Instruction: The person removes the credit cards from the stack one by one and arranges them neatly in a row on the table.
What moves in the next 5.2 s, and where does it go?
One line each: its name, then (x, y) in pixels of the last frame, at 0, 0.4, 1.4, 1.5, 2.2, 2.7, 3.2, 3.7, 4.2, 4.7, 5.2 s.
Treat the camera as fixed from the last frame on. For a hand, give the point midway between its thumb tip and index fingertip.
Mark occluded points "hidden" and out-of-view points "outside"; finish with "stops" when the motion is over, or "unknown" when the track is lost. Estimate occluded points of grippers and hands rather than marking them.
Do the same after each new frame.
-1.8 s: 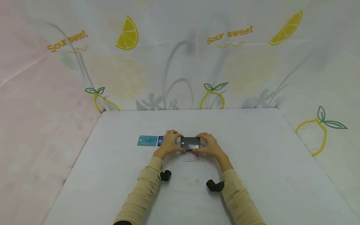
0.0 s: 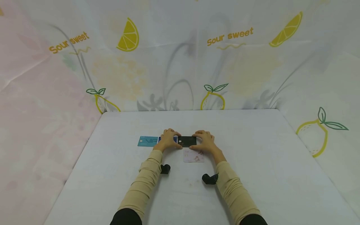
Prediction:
left hand: (178, 142) (178, 142) (178, 142) (178, 142) (178, 142) (178, 141) (180, 140) (184, 152) (184, 157) stops
right hand: (188, 141) (188, 141) (188, 141) (188, 141) (189, 140) (192, 142) (194, 151) (194, 155) stops

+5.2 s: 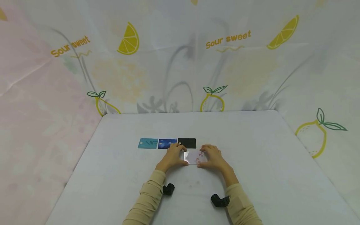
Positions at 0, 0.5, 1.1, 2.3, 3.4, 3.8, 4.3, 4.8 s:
pale pink floral card: (193, 157) (195, 157) (200, 153) (206, 145) stops
left hand: (184, 159) (185, 159) (189, 154) (196, 146) (198, 143) stops
right hand: (196, 158) (197, 159) (202, 154) (208, 146) (209, 143) stops

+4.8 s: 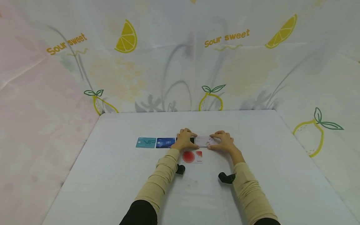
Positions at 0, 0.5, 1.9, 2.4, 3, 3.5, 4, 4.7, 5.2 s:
left hand: (195, 142) (195, 142) (194, 139) (192, 145) (188, 155) (185, 159) stops
right hand: (207, 141) (206, 141) (206, 140) (203, 144) (197, 154) (195, 159) stops

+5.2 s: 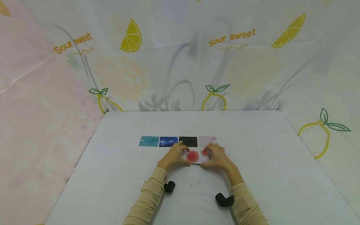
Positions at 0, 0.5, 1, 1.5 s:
white card with red circles: (197, 157) (207, 150) (220, 143) (228, 139)
left hand: (187, 159) (197, 152) (210, 144) (219, 140)
right hand: (200, 159) (210, 152) (224, 144) (231, 140)

